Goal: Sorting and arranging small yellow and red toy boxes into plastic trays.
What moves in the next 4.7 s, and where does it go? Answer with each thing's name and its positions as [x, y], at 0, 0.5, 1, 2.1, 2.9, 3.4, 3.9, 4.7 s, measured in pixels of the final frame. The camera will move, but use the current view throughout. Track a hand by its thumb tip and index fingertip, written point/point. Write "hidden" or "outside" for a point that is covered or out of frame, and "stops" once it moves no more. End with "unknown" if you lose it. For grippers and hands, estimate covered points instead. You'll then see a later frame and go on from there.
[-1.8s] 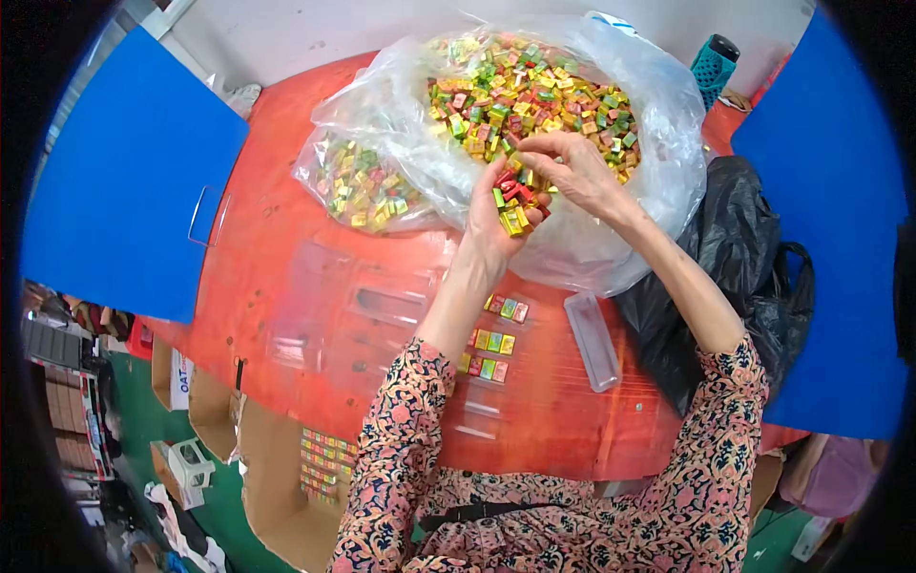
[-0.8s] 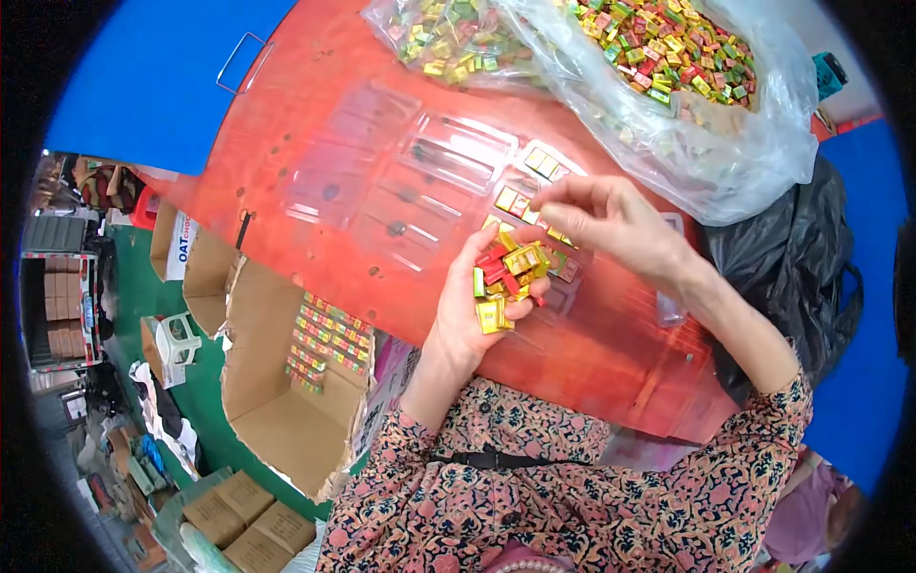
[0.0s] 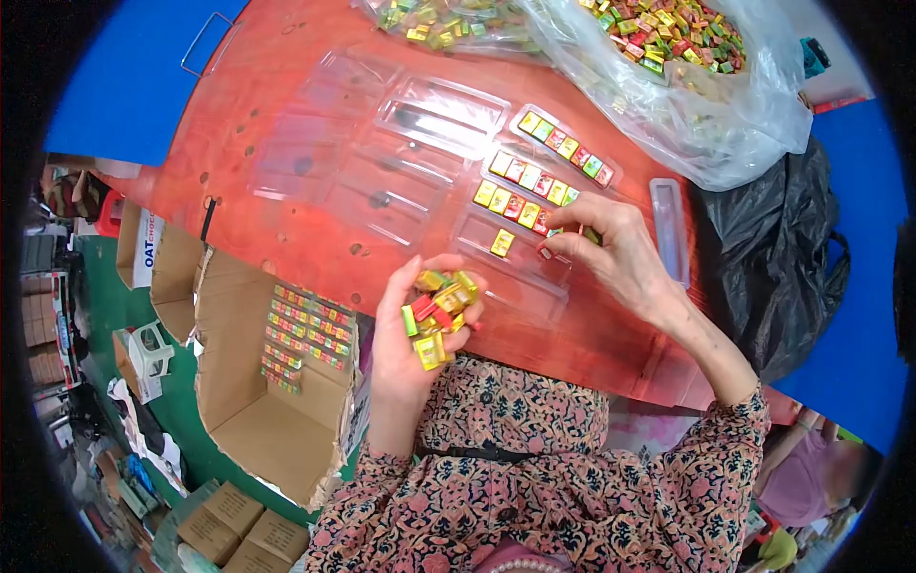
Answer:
handful of small yellow and red boxes: [439, 315] [443, 327] [458, 327] [459, 324] [456, 328] [455, 326] [450, 329] [446, 329]
small green box: [591, 235] hidden hidden [541, 220] [519, 273] [538, 226] hidden hidden
small red box: [547, 251] [523, 260] [522, 253] [510, 253] stops
small red box: hidden hidden hidden [487, 235] [465, 290] [498, 246] [487, 241] hidden
small green box: [409, 319] [417, 333] [433, 331] [433, 332] [430, 334] stops
left hand: [407, 258]/[455, 256] [414, 275]/[457, 274] [430, 276]/[474, 277] [431, 277]/[473, 274] [435, 279]/[476, 273] [433, 283]/[478, 269] [426, 287]/[470, 273] [423, 280]/[463, 275]
right hand: [554, 240]/[553, 228] [530, 250]/[531, 241] [542, 264]/[544, 254] [497, 230]/[501, 232] [477, 295]/[472, 277] [493, 241]/[498, 232] [495, 227]/[501, 220] [461, 296]/[452, 273]

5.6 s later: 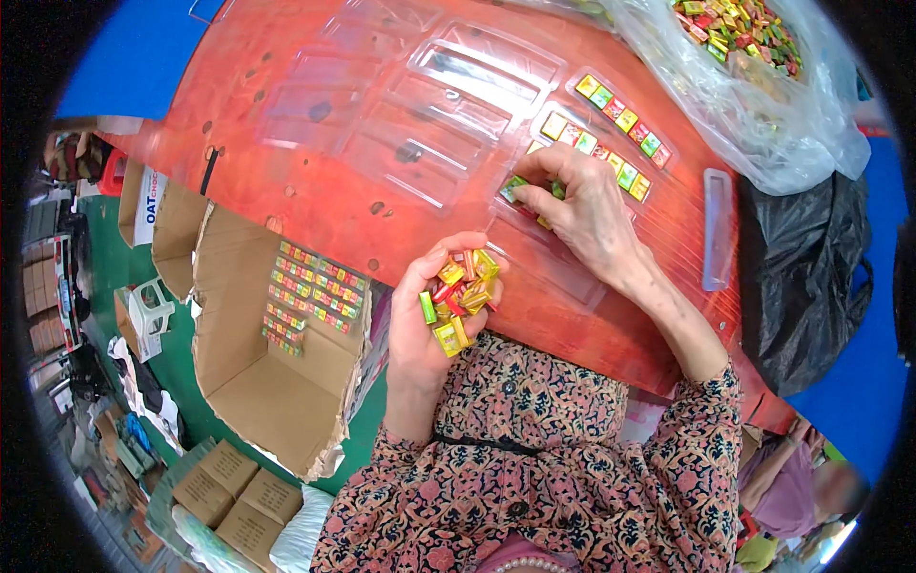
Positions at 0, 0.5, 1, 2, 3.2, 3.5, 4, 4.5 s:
handful of small yellow and red boxes: [458, 295] [457, 296] [455, 296] hidden [480, 306] [483, 299] [471, 296] [470, 298]
small green box: [558, 191] hidden hidden [590, 244] hidden hidden [589, 242] [589, 242]
small green box: [512, 189] [515, 201] [525, 209] [528, 201] stops
small yellow box: hidden hidden hidden hidden hidden [536, 255] [602, 250] [601, 253]
small green box: [428, 308] [426, 308] [425, 308] hidden [450, 309] [450, 304] [441, 302] [439, 304]
right hand: [523, 190]/[523, 175] [522, 198]/[517, 181] [520, 200]/[526, 190] [598, 243]/[603, 229] [517, 270]/[499, 246] [550, 264]/[540, 245] [608, 270]/[612, 256] [613, 266]/[614, 257]

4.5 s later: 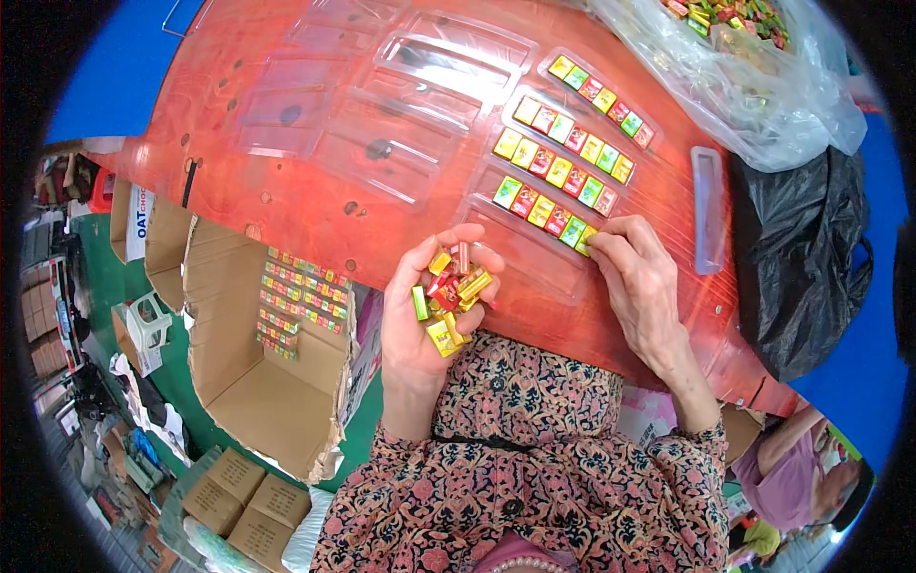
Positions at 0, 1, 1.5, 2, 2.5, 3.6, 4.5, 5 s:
handful of small yellow and red boxes: [451, 295] [484, 314] [427, 304] [430, 303] [431, 297] [480, 319] [459, 303] [462, 327]
small yellow box: [587, 241] hidden hidden hidden hidden [595, 220] stops
small yellow box: hidden [519, 283] [475, 184] [474, 192] [495, 164] stops
small yellow box: hidden hidden [422, 272] [425, 270] [422, 263] [491, 277] [521, 230] [515, 226]
small pink box: [464, 258] [506, 277] [442, 268] [443, 266] [441, 259] hidden [470, 265] [470, 266]
small green box: [419, 302] [462, 320] [402, 314] [405, 312] [404, 308] [458, 315] [432, 311] [443, 317]
left hand: [421, 237]/[470, 226] [468, 252]/[519, 249] [401, 250]/[451, 238] [404, 249]/[453, 236] [402, 242]/[450, 230] [454, 241]/[505, 255] [426, 237]/[492, 234] [421, 239]/[485, 246]
right hand: [600, 254]/[600, 244] [536, 286]/[536, 273] [498, 176]/[501, 164] [491, 186]/[487, 173] [535, 250]/[539, 219] [500, 291]/[493, 267] [532, 234]/[540, 224] [466, 297]/[461, 274]

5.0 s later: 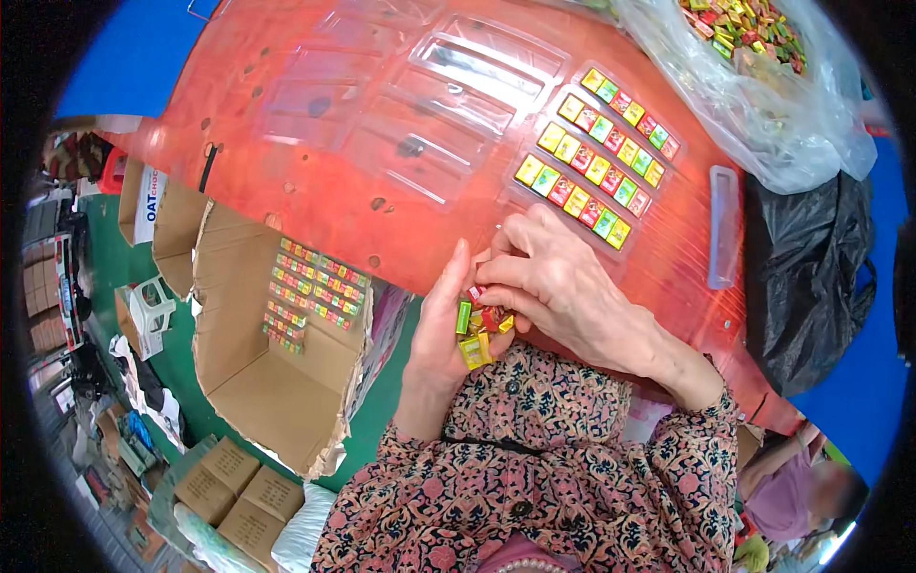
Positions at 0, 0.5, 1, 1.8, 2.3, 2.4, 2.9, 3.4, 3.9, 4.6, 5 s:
handful of small yellow and red boxes: [482, 329] [489, 322] [476, 314] [480, 314] [480, 315] [482, 315] [481, 315] [482, 313] [486, 323] [474, 314] [473, 314]
small red box: hidden hidden [582, 253] [546, 233] [557, 248] [559, 250] [550, 245] hidden hidden [552, 250] [552, 250]
small red box: hidden hidden [475, 273] [480, 269] [478, 270] [480, 270] [478, 270] [482, 270] [489, 275] [576, 228] [520, 227]
left hand: [445, 239]/[510, 250] [457, 240]/[524, 256] [446, 240]/[517, 240] [455, 238]/[523, 240] [455, 239]/[522, 240] [455, 238]/[523, 240] [456, 239]/[522, 238] [456, 239]/[520, 239] [446, 238]/[525, 252] [454, 240]/[514, 239] [463, 248]/[510, 236]
right hand: [490, 299]/[486, 276] [523, 297]/[511, 281] [605, 263]/[604, 250] [572, 243]/[567, 220] [568, 253]/[565, 240] [566, 247]/[567, 234] [568, 247]/[576, 238] [553, 255]/[530, 219] [523, 278]/[519, 252] [590, 235]/[593, 213] [533, 220]/[533, 203]

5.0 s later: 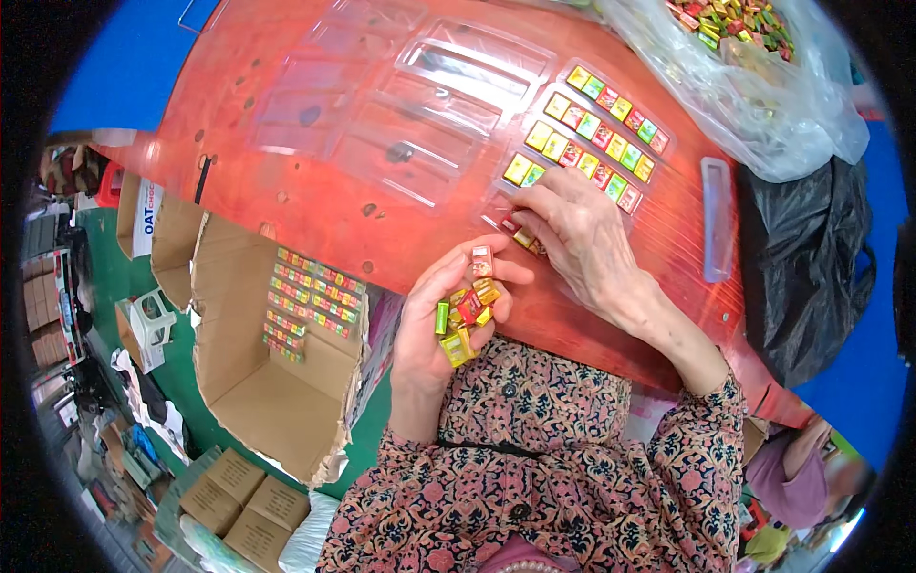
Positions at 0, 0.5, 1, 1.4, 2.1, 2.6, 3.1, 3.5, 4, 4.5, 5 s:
handful of small yellow and red boxes: [467, 315] [468, 315] [473, 313] [473, 312] [469, 310] [463, 281] [462, 299] [462, 313] [458, 290] stops
small pink box: [481, 261] [486, 261] [514, 193] [498, 208] [535, 201] hidden hidden hidden hidden hidden hidden
small green box: [442, 318] [444, 315] [448, 316] [449, 315] [444, 310] [438, 291] [446, 276] [454, 262] [508, 214] [505, 212] [506, 227]
left hand: [454, 250]/[501, 237] [457, 247]/[504, 236] [459, 249]/[505, 234] [463, 250]/[511, 238] [448, 239]/[508, 236] [440, 239]/[480, 228] [430, 242]/[477, 233] [426, 231]/[472, 223] [424, 234]/[466, 228] [424, 231]/[467, 223] [426, 229]/[469, 221]
right hand: [524, 220]/[523, 203] [520, 229]/[517, 213] [525, 195]/[528, 183] [514, 210]/[518, 196] [537, 194]/[514, 183] [474, 343]/[474, 333] [445, 316]/[452, 294] [468, 273]/[472, 252] [517, 217]/[523, 202] [518, 218]/[530, 208] [513, 225]/[511, 211]

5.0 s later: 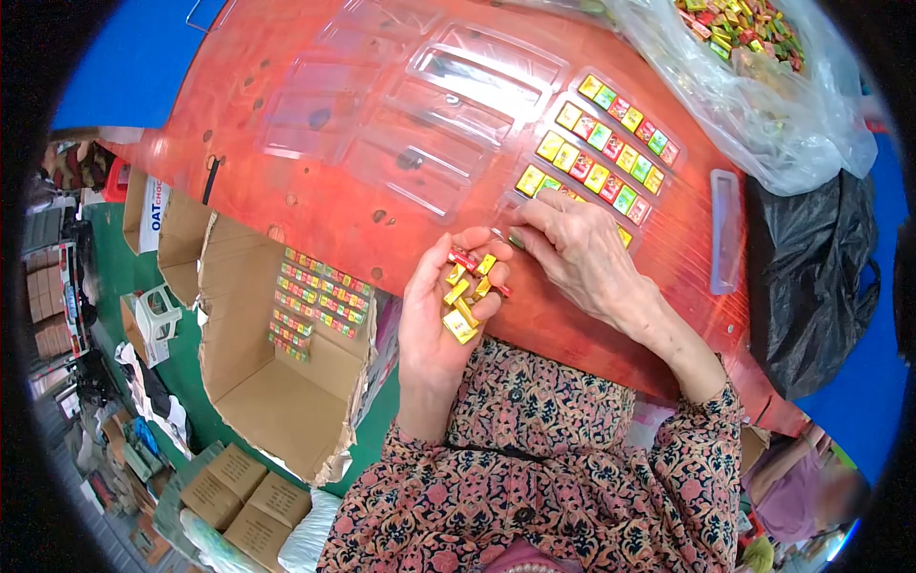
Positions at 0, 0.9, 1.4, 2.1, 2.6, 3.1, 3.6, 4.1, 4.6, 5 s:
handful of small yellow and red boxes: [469, 292] [465, 291] [466, 290] [468, 289] [471, 286] [470, 288] [489, 301] [477, 305] [493, 309] [499, 305]
small pink box: hidden [602, 274] [585, 283] hidden hidden hidden hidden hidden hidden hidden
small yellow box: hidden hidden hidden [481, 280] [486, 274] [484, 276] [525, 275] [602, 281] [592, 289] [586, 285]
right hand: [523, 234]/[522, 221] [603, 281]/[602, 260] [593, 292]/[598, 273] [555, 294]/[546, 283] [526, 290]/[527, 271] [498, 311]/[481, 291] [554, 290]/[523, 254] [610, 285]/[613, 272] [600, 288]/[600, 272] [597, 280]/[600, 277]

